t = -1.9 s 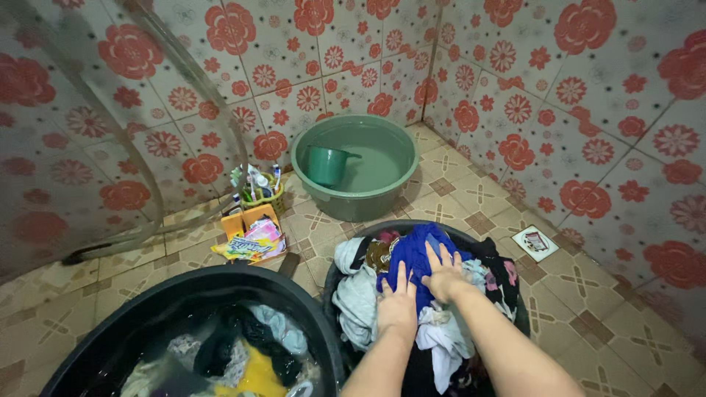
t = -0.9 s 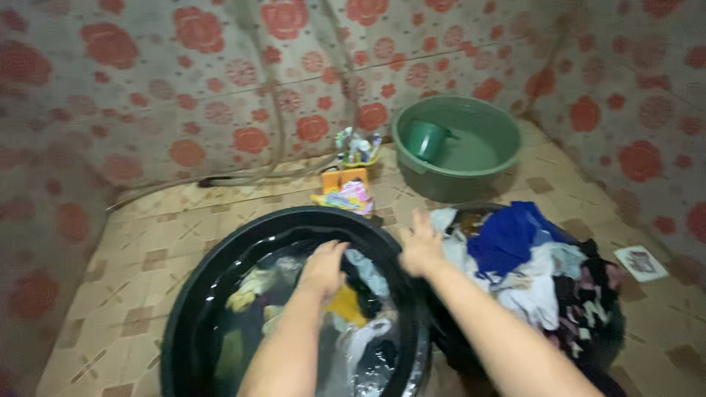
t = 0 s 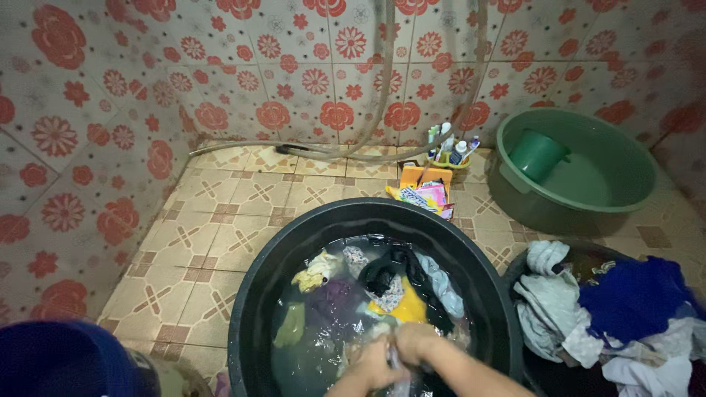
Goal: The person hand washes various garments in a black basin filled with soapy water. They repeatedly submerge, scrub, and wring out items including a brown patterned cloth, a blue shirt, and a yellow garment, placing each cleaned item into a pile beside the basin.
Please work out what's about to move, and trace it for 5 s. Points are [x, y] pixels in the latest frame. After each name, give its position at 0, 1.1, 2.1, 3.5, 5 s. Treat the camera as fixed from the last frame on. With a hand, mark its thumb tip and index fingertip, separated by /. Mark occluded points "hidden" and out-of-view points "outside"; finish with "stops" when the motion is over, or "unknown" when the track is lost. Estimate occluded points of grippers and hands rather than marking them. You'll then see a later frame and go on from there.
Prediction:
white and cream garment bundle: [386, 344] [417, 283] [395, 300] [425, 358] [439, 308]
left hand: [403, 376]/[388, 346] [359, 290]/[398, 302] [388, 301]/[418, 293] [419, 311]/[367, 269] [479, 369]/[477, 358]
right hand: [408, 354]/[404, 350] [437, 264]/[410, 254] [419, 252]/[370, 249] [366, 280]/[385, 285] [374, 291]/[408, 300]

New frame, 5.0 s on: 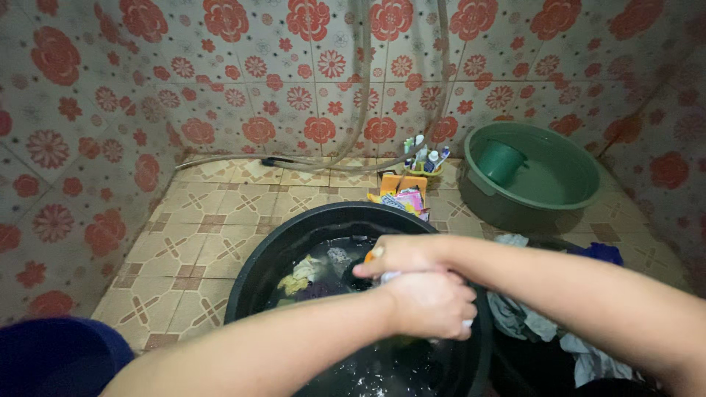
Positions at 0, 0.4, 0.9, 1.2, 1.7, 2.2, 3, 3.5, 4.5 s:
white and cream garment bundle: [414, 287] [382, 316] [558, 251] [552, 280] [558, 279] stops
yellow, light blue and black garment bundle: [397, 284] [397, 284] [397, 284] [397, 284] [397, 284] [392, 306] [416, 275] [412, 284] [402, 300]
left hand: [448, 334]/[446, 326] [424, 340]/[423, 334] [542, 288]/[565, 275] [533, 337]/[550, 312] [395, 282]/[390, 256] [379, 348]/[373, 330] [396, 245]/[402, 240] [376, 273]/[391, 275] [411, 268]/[421, 280]
right hand: [358, 275]/[387, 282] [352, 303]/[368, 300] [547, 208]/[538, 199] [549, 258]/[564, 230] [425, 290]/[419, 253] [412, 315]/[394, 288] [388, 310]/[386, 264] [418, 243]/[402, 237] [385, 233]/[384, 231]

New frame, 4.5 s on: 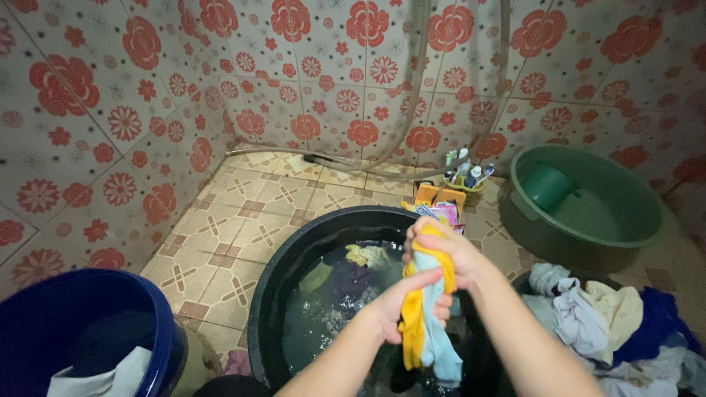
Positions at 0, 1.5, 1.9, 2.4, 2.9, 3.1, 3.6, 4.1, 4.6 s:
yellow, light blue and black garment bundle: [428, 298] [395, 238] [470, 252] [451, 292] [454, 283] [454, 279] [442, 306] [417, 271] [417, 243]
left hand: [438, 274]/[447, 287] [382, 219]/[395, 214] [401, 261]/[414, 272] [450, 277]/[458, 269] [423, 263]/[461, 262] [425, 244]/[466, 251] [448, 283]/[440, 273] [421, 251]/[429, 258] [435, 233]/[422, 215]
right hand: [418, 236]/[416, 233] [437, 237]/[417, 227] [501, 198]/[464, 210] [429, 235]/[417, 250] [443, 239]/[413, 224] [471, 232]/[447, 216] [384, 264]/[389, 247] [406, 230]/[407, 209] [461, 224]/[436, 218]

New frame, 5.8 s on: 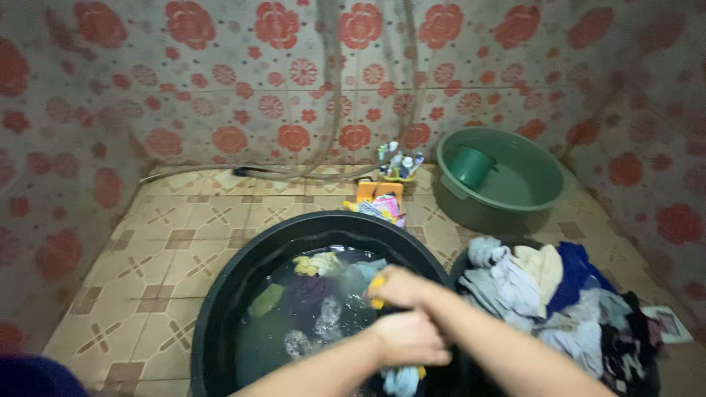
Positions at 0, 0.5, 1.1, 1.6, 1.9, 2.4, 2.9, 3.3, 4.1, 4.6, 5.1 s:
yellow, light blue and black garment bundle: [395, 336] [550, 275] [546, 287] stops
gray-white patterned cloth: [312, 333] [312, 333] [312, 333] [312, 333] [327, 374] [360, 253] [348, 258] [368, 268] [357, 298] [437, 289] [578, 299]
left hand: [429, 358]/[430, 357] [525, 307]/[562, 278] [445, 268]/[453, 265] [328, 388]/[322, 371] [339, 372]/[328, 375] [346, 253]/[341, 244] [343, 250]/[376, 253] [384, 274]/[387, 282] [375, 316]/[379, 323] [458, 324]/[422, 269] [566, 338]/[561, 309]
right hand: [364, 296]/[373, 294] [558, 251]/[568, 226] [484, 245]/[491, 223] [358, 327]/[354, 300] [374, 347]/[350, 313] [371, 263]/[358, 249] [364, 238]/[349, 243] [383, 251]/[349, 231] [353, 293]/[348, 288] [426, 277]/[431, 263] [567, 313]/[568, 289]

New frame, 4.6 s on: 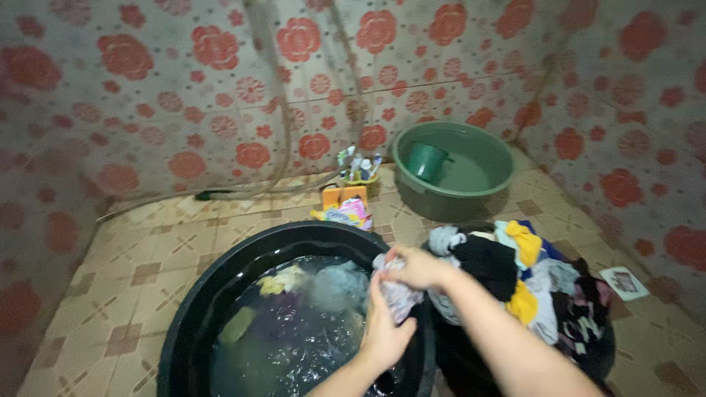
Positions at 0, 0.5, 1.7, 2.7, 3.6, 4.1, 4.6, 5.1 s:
gray-white patterned cloth: [397, 287] [538, 273] [551, 285] stops
beige-brown floral cloth: [380, 329] [380, 329] [364, 328] [345, 259] [311, 288] [330, 286] [343, 328] [481, 252]
left hand: [412, 319]/[374, 271] [518, 314]/[513, 287] [370, 343]/[360, 336] [307, 275]/[328, 276] [323, 276]/[339, 276] [355, 297]/[356, 316] [356, 346]/[353, 349] [482, 278]/[451, 234]
right hand: [380, 277]/[386, 263] [524, 289]/[523, 266] [369, 324]/[369, 310] [359, 246]/[346, 236] [343, 244]/[303, 255] [313, 277]/[309, 273] [326, 307]/[337, 309] [460, 229]/[468, 209]

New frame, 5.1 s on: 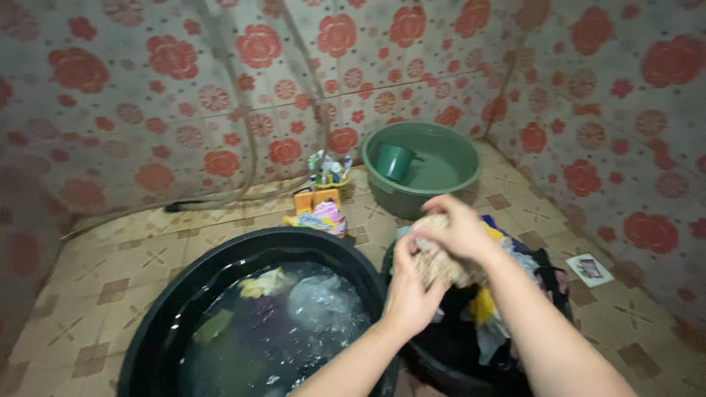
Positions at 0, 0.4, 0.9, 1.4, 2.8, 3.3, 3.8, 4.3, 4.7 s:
beige-brown floral cloth: [439, 254] [491, 249] [498, 247] [486, 252] stops
dark brown garment: hidden hidden hidden hidden [285, 310] [279, 310] [289, 337] [273, 299] [263, 293]
left hand: [442, 279]/[412, 237] [471, 310]/[476, 271] [462, 288]/[470, 263] [320, 335]/[316, 293] [266, 261]/[271, 247] [252, 264]/[251, 247] [274, 354]/[256, 336] [265, 332]/[258, 302] [248, 283]/[248, 259]
right hand: [422, 231]/[430, 211] [488, 294]/[475, 262] [471, 282]/[478, 262] [355, 316]/[356, 288] [292, 355]/[290, 295] [290, 346]/[300, 282] [304, 301]/[298, 295] [293, 252]/[280, 242] [272, 343]/[261, 276]

